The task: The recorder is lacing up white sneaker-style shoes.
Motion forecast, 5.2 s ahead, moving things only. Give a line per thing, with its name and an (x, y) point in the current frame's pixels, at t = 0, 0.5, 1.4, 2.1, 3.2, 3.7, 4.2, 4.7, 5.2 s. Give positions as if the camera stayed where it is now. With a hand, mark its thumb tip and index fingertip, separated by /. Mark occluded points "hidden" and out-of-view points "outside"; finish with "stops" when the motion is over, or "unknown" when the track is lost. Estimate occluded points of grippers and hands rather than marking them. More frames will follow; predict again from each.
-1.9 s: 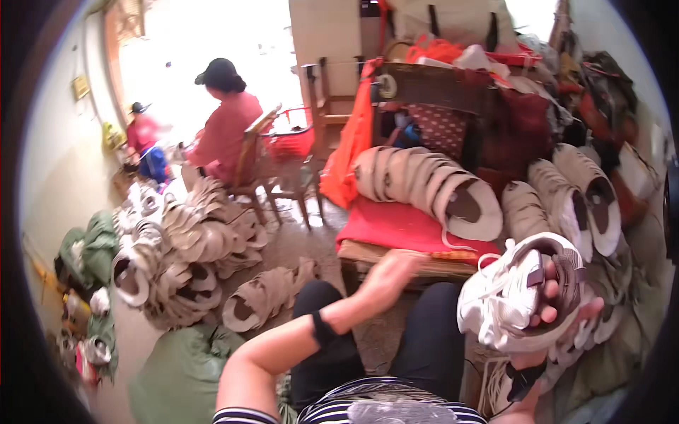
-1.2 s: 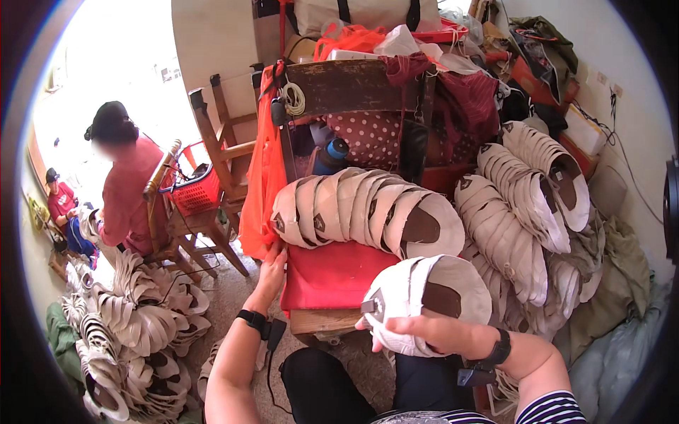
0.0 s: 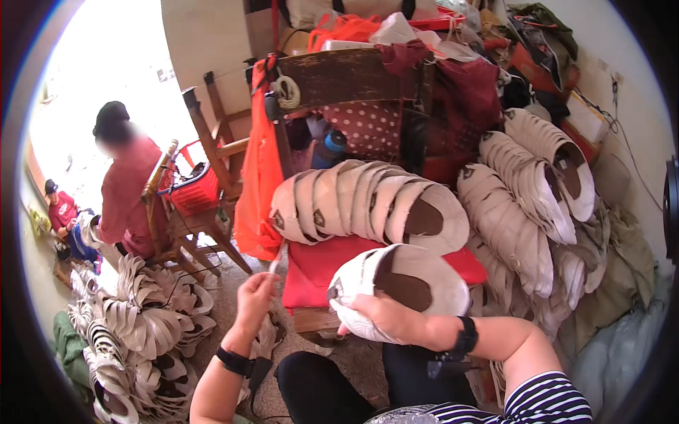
white laced sneaker upper: (399, 291) (462, 269) (443, 193) (446, 197) stops
white sneaker upper with brown lining: (224, 387) (224, 387) (224, 387) (224, 387) (224, 387) (218, 385) (189, 400) (221, 393) (394, 351)
left hand: (271, 277)/(278, 279) (376, 275)/(376, 261) (395, 270)/(404, 256) (414, 227)/(420, 212) (243, 396)/(247, 399) (230, 370)/(230, 371) (195, 395)/(193, 392) (207, 360)/(215, 348) (335, 294)/(360, 293)
right hand: (344, 297)/(335, 304) (447, 244)/(427, 253) (391, 205)/(379, 193) (440, 233)/(442, 234) (510, 290)/(510, 292) (506, 314)/(507, 313) (456, 306)/(455, 306) (417, 318)/(413, 313) (434, 331)/(410, 324)

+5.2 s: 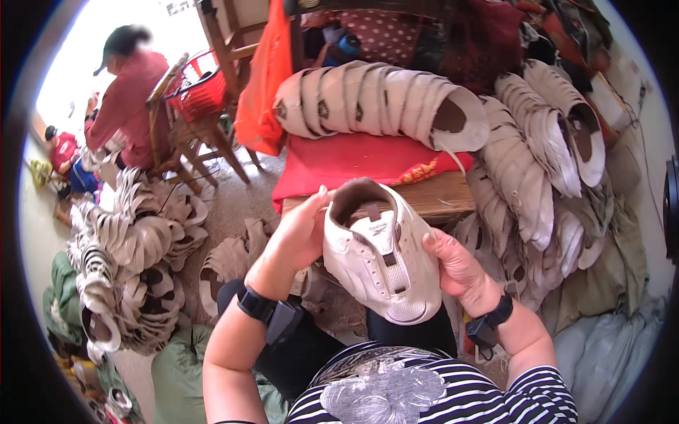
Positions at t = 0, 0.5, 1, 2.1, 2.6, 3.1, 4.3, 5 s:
white sneaker upper with brown lining: (380, 252) (414, 271) (412, 279) (400, 279) (420, 274) (408, 270) stops
flat white shoelace: hidden hidden hidden (484, 295) (483, 296) (457, 271) (470, 326) (443, 316)
left hand: (325, 188)/(352, 193) (412, 271)/(401, 226) (399, 259)/(381, 234) (373, 247)/(375, 234) (403, 266)/(409, 243) (380, 291)/(383, 305) (375, 310)/(369, 315) (361, 324)/(361, 327)
right hand: (426, 241)/(401, 231) (445, 266)/(433, 268) (417, 251)/(422, 221) (477, 297)/(478, 296) (476, 272)/(472, 276) (510, 253)/(509, 254) (512, 330)/(513, 330) outside

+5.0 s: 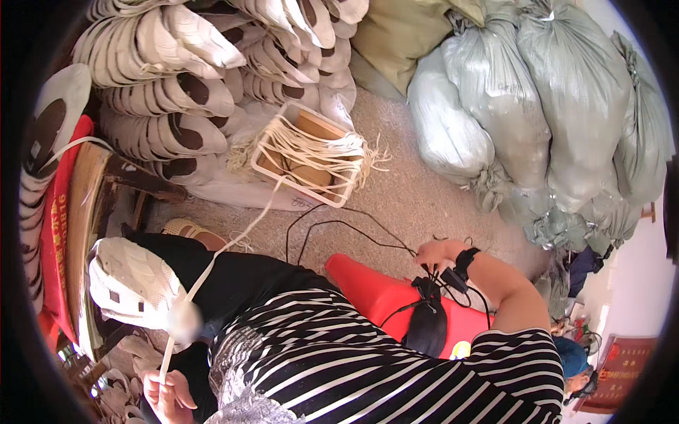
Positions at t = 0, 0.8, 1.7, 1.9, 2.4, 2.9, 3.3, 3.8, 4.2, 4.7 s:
flat white shoelace: (217, 257) (207, 274) (182, 386) (178, 374) (172, 352) (162, 343) (173, 285) (154, 282) (153, 290) (153, 292)
left hand: (166, 381)/(171, 379) (163, 383)/(170, 377) outside outside/(312, 420) (414, 364)/(392, 364) (406, 368)/(386, 366) (329, 421)/(323, 419) (156, 347)/(148, 338) (160, 315)/(147, 301) (161, 316)/(150, 302)
right hand: (412, 261)/(422, 265) (419, 289)/(440, 294) (177, 389)/(182, 383) (173, 376)/(177, 371) (165, 354)/(168, 348) (156, 344)/(161, 340) (124, 270)/(130, 268) (156, 281)/(155, 276) (159, 285)/(161, 280) (157, 291)/(158, 286)

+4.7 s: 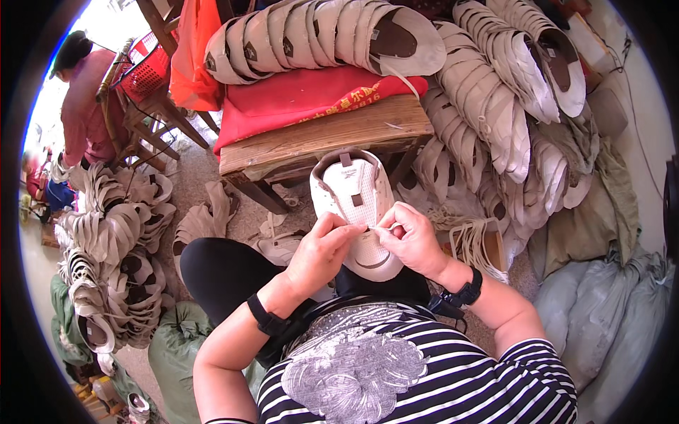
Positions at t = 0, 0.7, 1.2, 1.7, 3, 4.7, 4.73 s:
flat white shoelace: (373, 228) (365, 233) (344, 228) (292, 258) (372, 227) (363, 226) (363, 226)
left hand: (350, 241)/(364, 229) (358, 240)/(359, 227) (313, 233)/(319, 226) (105, 319)/(107, 317) (342, 236)/(337, 232) (351, 236)/(350, 223) (350, 237)/(350, 223)
right hand: (377, 231)/(384, 231) (373, 234)/(378, 229) (374, 231)/(375, 227) (434, 226)/(435, 224) (385, 226)/(387, 226) (391, 223)/(381, 211) (388, 221)/(379, 211)

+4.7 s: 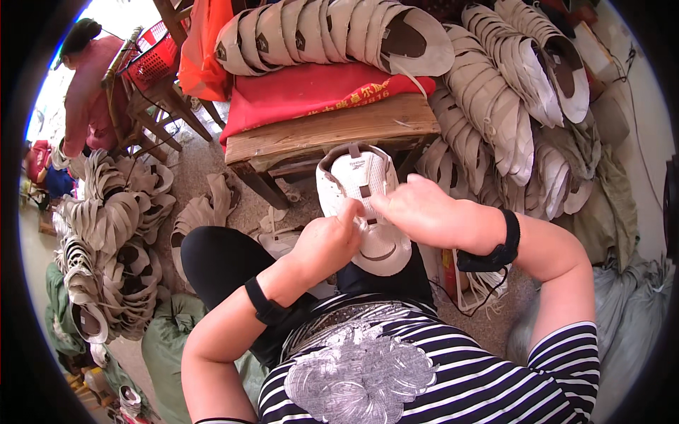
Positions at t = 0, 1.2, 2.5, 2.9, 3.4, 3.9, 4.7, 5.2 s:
flat white shoelace: (369, 220) (366, 215) (442, 232) (392, 226) (385, 224) (386, 218) stops
left hand: (356, 232)/(356, 218) (357, 210)/(351, 213) (374, 225)/(370, 221) (371, 193)/(381, 197) (380, 209)/(387, 216) (382, 218)/(382, 218) (381, 213)/(375, 208) (342, 169)/(353, 159)
right hand: (395, 217)/(385, 207) (386, 227)/(375, 204) (538, 217)/(537, 214) (426, 208)/(422, 208) (392, 229)/(396, 231) (400, 225)/(384, 197) (394, 222)/(392, 205) (378, 188)/(382, 192)

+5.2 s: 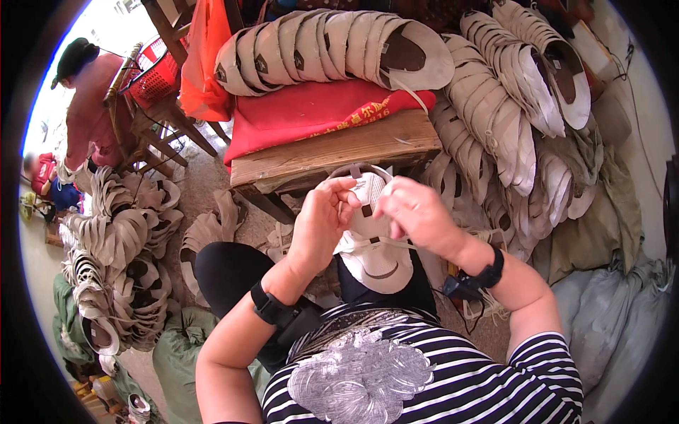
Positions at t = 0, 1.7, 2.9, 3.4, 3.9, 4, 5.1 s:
flat white shoelace: (384, 240) (418, 158) (371, 163) (347, 211) (367, 237) (364, 237) (372, 241)
left hand: (341, 194)/(352, 182) (381, 239)/(390, 271) (360, 177)/(376, 208) (226, 163)/(236, 167) (148, 241)/(148, 238) (133, 251)/(134, 245) (350, 240)/(356, 254)
right hand: (377, 212)/(381, 214) outside (384, 285)/(376, 278) (430, 153)/(417, 143) (547, 146)/(544, 138) (583, 158)/(582, 150) (396, 231)/(398, 226)

